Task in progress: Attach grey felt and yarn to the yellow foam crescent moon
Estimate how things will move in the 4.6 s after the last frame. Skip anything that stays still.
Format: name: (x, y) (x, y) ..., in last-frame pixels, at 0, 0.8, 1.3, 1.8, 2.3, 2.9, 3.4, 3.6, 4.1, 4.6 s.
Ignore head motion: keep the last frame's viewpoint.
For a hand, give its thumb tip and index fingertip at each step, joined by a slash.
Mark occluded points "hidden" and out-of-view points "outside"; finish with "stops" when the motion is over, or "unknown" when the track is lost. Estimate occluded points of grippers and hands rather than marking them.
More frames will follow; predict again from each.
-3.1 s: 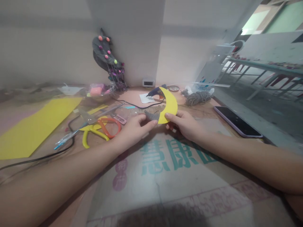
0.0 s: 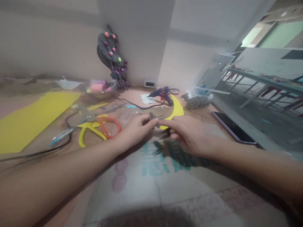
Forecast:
yellow foam crescent moon with grey yarn: (176, 112) (172, 123) (169, 124) stops
small pink thread snips: (169, 131) (171, 145) (169, 131) stops
left hand: (159, 122)/(154, 129) (162, 124)/(153, 135) (161, 126)/(154, 136) stops
right hand: (168, 138)/(159, 127) (171, 135)/(168, 137) (172, 133)/(166, 129) (171, 134)/(165, 130) stops

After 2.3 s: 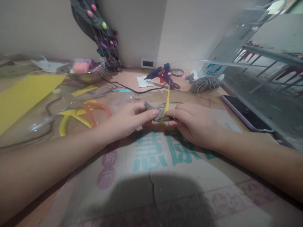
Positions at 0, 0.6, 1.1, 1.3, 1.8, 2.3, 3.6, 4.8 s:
yellow foam crescent moon with grey yarn: (167, 107) (167, 107) (166, 107) (167, 107) (167, 107) (167, 107) (169, 107) (175, 102)
small pink thread snips: (169, 119) (169, 119) (169, 119) (168, 119) (169, 119) (169, 119) (168, 120) (170, 127)

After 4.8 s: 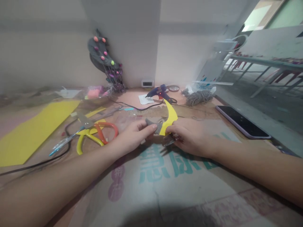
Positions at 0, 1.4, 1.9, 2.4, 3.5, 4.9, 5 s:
yellow foam crescent moon with grey yarn: (171, 118) (168, 114) (168, 114) (168, 114) (174, 111) (155, 150) (155, 149)
small pink thread snips: (170, 140) (171, 150) stops
left hand: (158, 125)/(151, 137) (152, 119)/(148, 131) (153, 120)/(147, 132) (154, 119)/(147, 132) (158, 126)/(151, 134) (157, 124)/(156, 124) (157, 123)/(156, 125)

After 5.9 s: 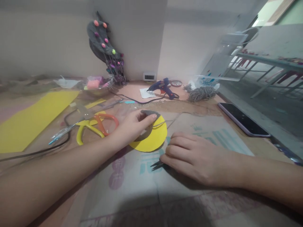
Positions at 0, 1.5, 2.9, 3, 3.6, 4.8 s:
yellow foam crescent moon with grey yarn: (154, 139) (155, 149) (159, 159) (160, 159) (157, 153) (156, 156)
small pink thread snips: (162, 163) (170, 124) (178, 128) (178, 128) (174, 123) (172, 128)
left hand: (158, 115)/(154, 121) (161, 128)/(157, 132) (166, 132)/(163, 136) (166, 132)/(162, 137) (161, 129)/(160, 132) (161, 131)/(161, 134)
right hand: (173, 163)/(164, 161) (172, 128)/(168, 121) (165, 129)/(166, 135) (166, 129)/(166, 134) (175, 126)/(169, 123) (173, 130)/(169, 126)

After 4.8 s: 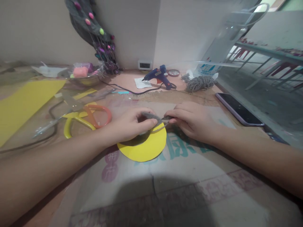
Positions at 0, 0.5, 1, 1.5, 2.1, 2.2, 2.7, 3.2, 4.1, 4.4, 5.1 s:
small pink thread snips: (168, 119) (168, 118) (168, 119) (170, 116) (170, 115) (175, 112) (178, 124) (178, 123) (177, 115) stops
right hand: (169, 121)/(165, 117) (170, 121)/(164, 117) (169, 122)/(163, 118) (170, 120)/(163, 117) (171, 118)/(165, 115) (173, 116)/(167, 113) (167, 129)/(163, 128) (165, 126)/(162, 127) (162, 120)/(164, 125) stops

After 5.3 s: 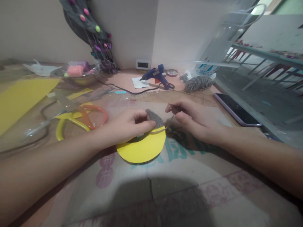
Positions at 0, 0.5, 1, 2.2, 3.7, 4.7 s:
small pink thread snips: (176, 110) (168, 120) stops
right hand: (173, 116)/(166, 112) (170, 123)/(163, 118) (169, 125)/(163, 118) (169, 125)/(163, 118) (167, 126)/(162, 120) (168, 123)/(161, 117)

